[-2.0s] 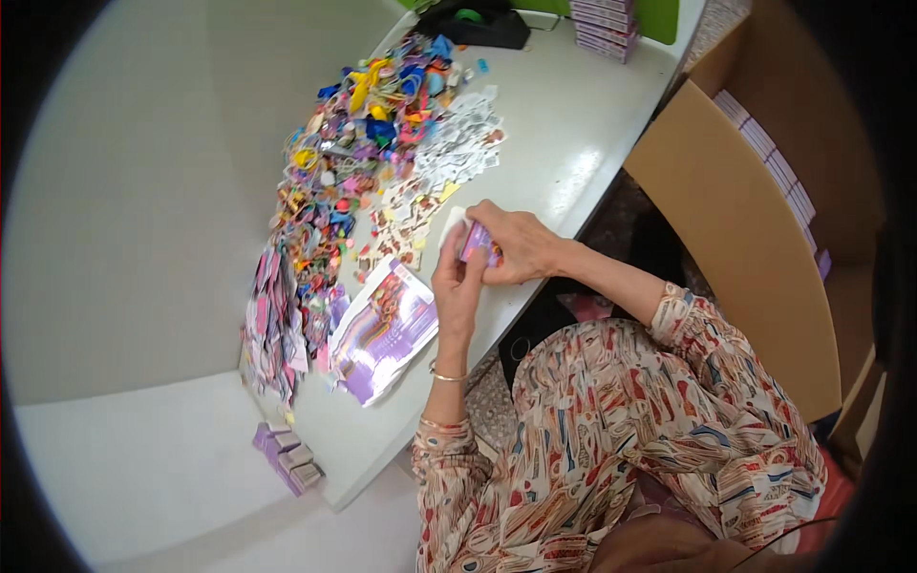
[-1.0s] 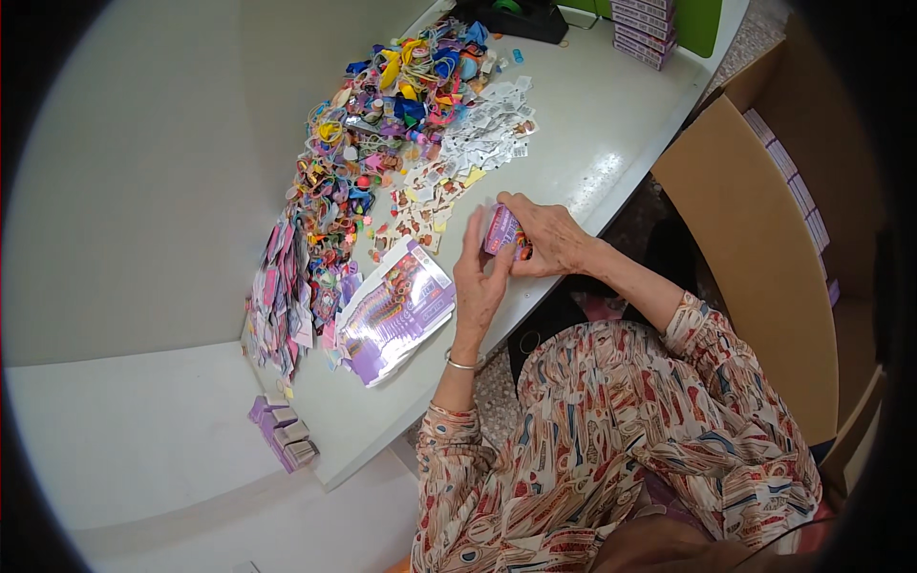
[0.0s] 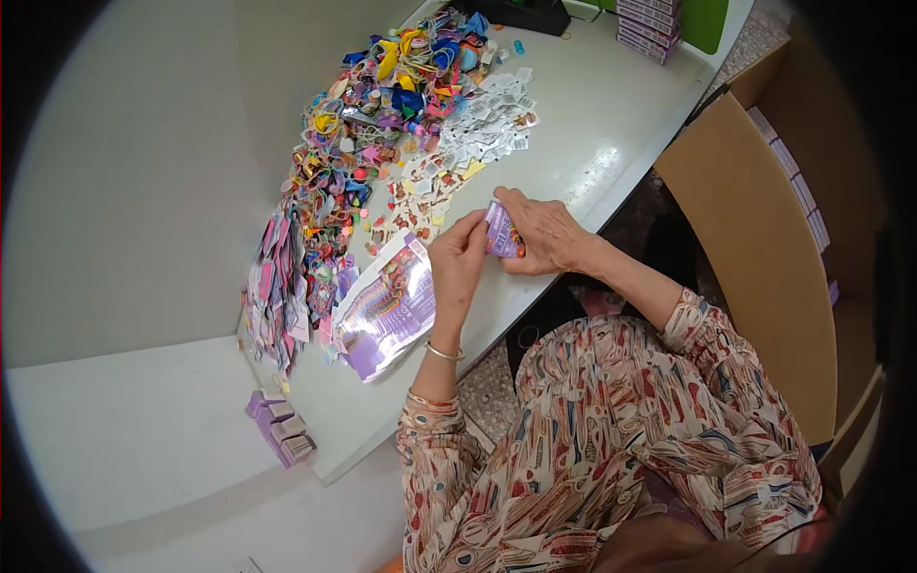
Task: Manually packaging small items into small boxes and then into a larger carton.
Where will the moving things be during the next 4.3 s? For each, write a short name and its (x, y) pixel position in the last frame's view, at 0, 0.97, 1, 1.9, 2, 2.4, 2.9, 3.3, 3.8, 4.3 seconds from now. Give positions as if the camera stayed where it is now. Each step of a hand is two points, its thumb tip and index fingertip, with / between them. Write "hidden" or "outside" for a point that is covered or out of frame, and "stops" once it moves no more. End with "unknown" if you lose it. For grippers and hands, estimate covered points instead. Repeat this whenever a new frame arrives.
small purple printed box: (503, 232) (510, 221) (510, 221) (507, 228) (507, 230) (502, 230) (505, 229) (506, 227) (513, 249) (510, 244)
left hand: (483, 224)/(484, 210) (492, 231)/(487, 217) (493, 232)/(488, 218) (481, 228)/(492, 220) (482, 228)/(492, 221) (480, 227)/(489, 223) (490, 236)/(486, 221) (490, 232)/(488, 216) (491, 240)/(488, 226) (487, 241)/(479, 230)
right hand: (509, 254)/(503, 194) (501, 246)/(499, 191) (501, 245)/(500, 190) (500, 247)/(495, 192) (499, 247)/(494, 192) (497, 248)/(490, 195) (497, 247)/(490, 200) (506, 241)/(491, 203) (494, 222)/(490, 215) (492, 220)/(489, 206)

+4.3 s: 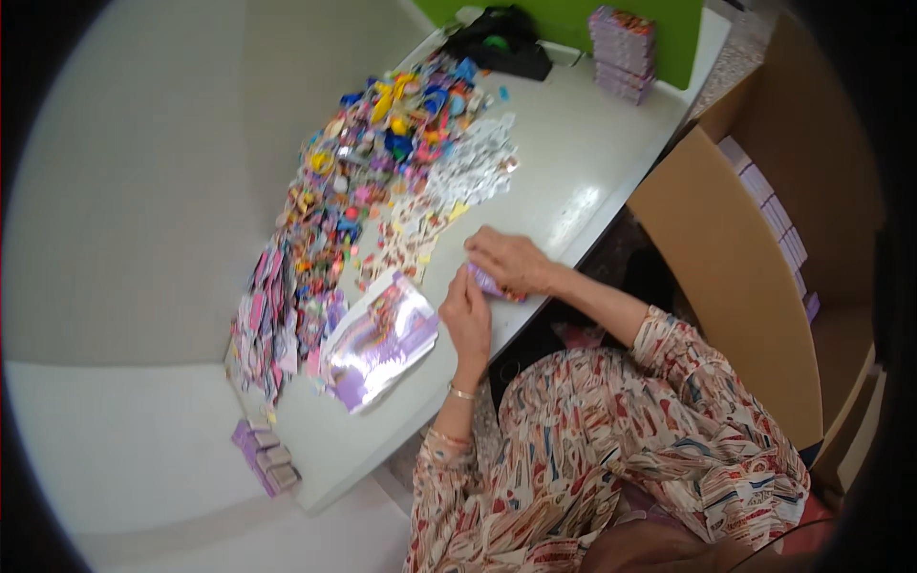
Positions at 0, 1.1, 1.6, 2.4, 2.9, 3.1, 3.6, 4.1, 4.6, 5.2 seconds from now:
small purple printed box: (491, 282) (536, 206) (540, 200) stops
small purple printed box: hidden (399, 314) (397, 310) (456, 280) (476, 294) (482, 296) (487, 292) (489, 297) (493, 296) (494, 267)
left hand: (469, 279)/(462, 269) (427, 305)/(386, 282) (399, 284)/(388, 286) (440, 285)/(417, 263) (464, 304)/(453, 263) (477, 319)/(462, 264) (477, 298)/(458, 264) (461, 286)/(463, 275) (469, 299)/(468, 279) (470, 276)/(479, 261)
right hand: (474, 260)/(471, 246) (515, 174)/(516, 144) (446, 322)/(448, 268) (464, 303)/(462, 267) (495, 321)/(481, 293) (501, 325)/(484, 296) (501, 317)/(489, 289) (503, 325)/(489, 293) (503, 323)/(490, 291) (496, 308)/(485, 229)

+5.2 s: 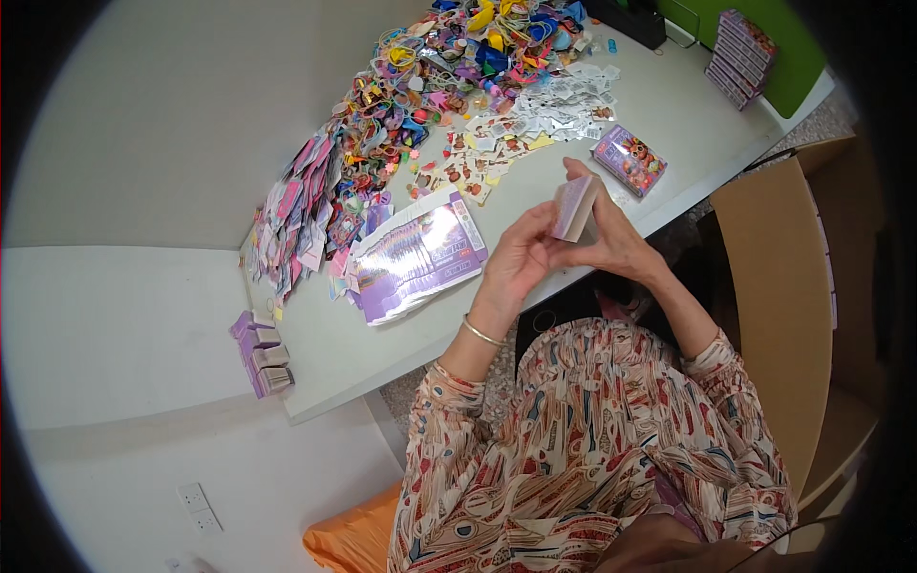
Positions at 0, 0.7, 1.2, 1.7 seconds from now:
small purple printed box: (575, 209) (566, 196) (548, 198) (554, 198)
left hand: (537, 212)/(549, 200) (474, 189)/(466, 186) (452, 177)/(457, 181) (473, 155)/(476, 158)
right hand: (560, 253)/(567, 169) (569, 235)/(580, 171) (563, 233)/(566, 179) (567, 239)/(576, 181)

